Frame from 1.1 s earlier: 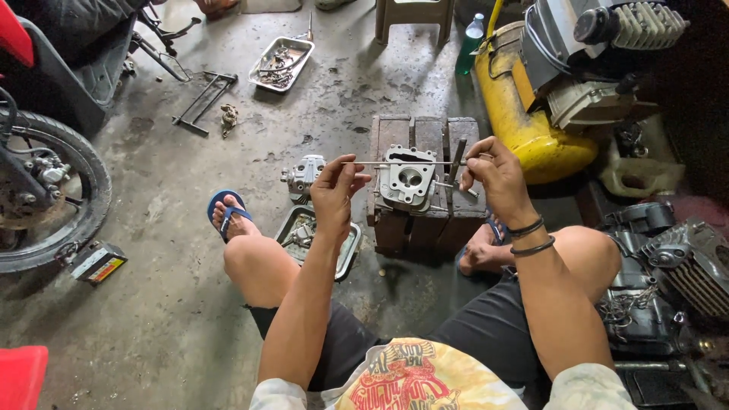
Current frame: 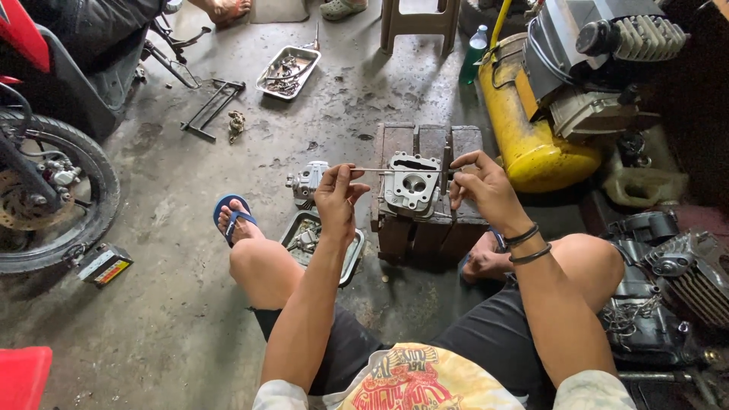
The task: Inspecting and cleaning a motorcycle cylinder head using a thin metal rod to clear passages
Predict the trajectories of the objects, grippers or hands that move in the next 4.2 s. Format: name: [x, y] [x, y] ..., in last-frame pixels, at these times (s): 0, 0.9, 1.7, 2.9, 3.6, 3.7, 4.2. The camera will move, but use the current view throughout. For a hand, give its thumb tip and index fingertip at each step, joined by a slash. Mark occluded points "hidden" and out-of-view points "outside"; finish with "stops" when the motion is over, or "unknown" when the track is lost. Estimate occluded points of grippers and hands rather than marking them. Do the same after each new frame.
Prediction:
thin metal rod with dark T-handle: [404, 171] [393, 173] [396, 176] [428, 172] [404, 132] [404, 135] [404, 152]
left hand: [344, 169]/[348, 168] [334, 167]/[340, 167] [343, 170]/[348, 172] [386, 182]/[385, 176] [352, 135]/[353, 134] [352, 139]/[353, 138] [352, 156]/[353, 159]
right hand: [459, 175]/[453, 164] [445, 182]/[448, 172] [437, 185]/[435, 166] [480, 154]/[472, 149] [452, 127]/[454, 131] [450, 130]/[452, 136] [462, 152]/[452, 137]

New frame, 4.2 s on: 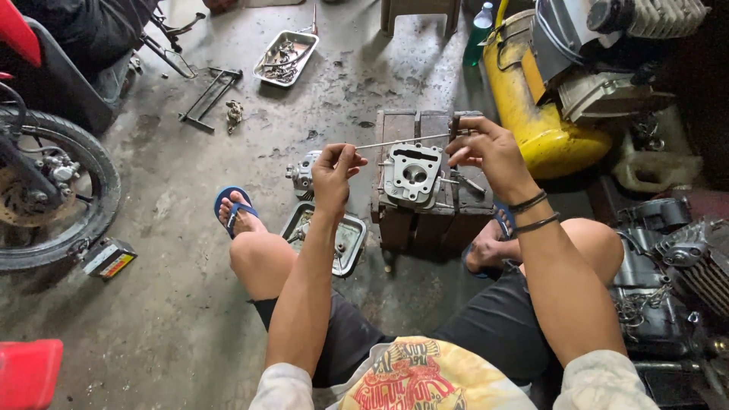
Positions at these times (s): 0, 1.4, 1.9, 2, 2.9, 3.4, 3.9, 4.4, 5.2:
thin metal rod with dark T-handle: [404, 141] [440, 141] [427, 157] [428, 155] [422, 144] [416, 147] [412, 143] [422, 150] [431, 162]
left hand: [351, 147]/[352, 149] [388, 146]/[386, 151] [391, 173]/[388, 166] [387, 163]/[382, 157] [370, 150]/[371, 148] [363, 149]/[363, 150] [361, 148]/[361, 151] [374, 156]/[372, 152] [393, 181]/[389, 176]
right hand: [465, 140]/[455, 124] [495, 125]/[493, 125] [477, 135]/[475, 136] [478, 135]/[478, 127] [477, 149]/[470, 134] [471, 137]/[466, 144] [472, 133]/[469, 129] [479, 136]/[479, 137] [483, 136]/[485, 143]

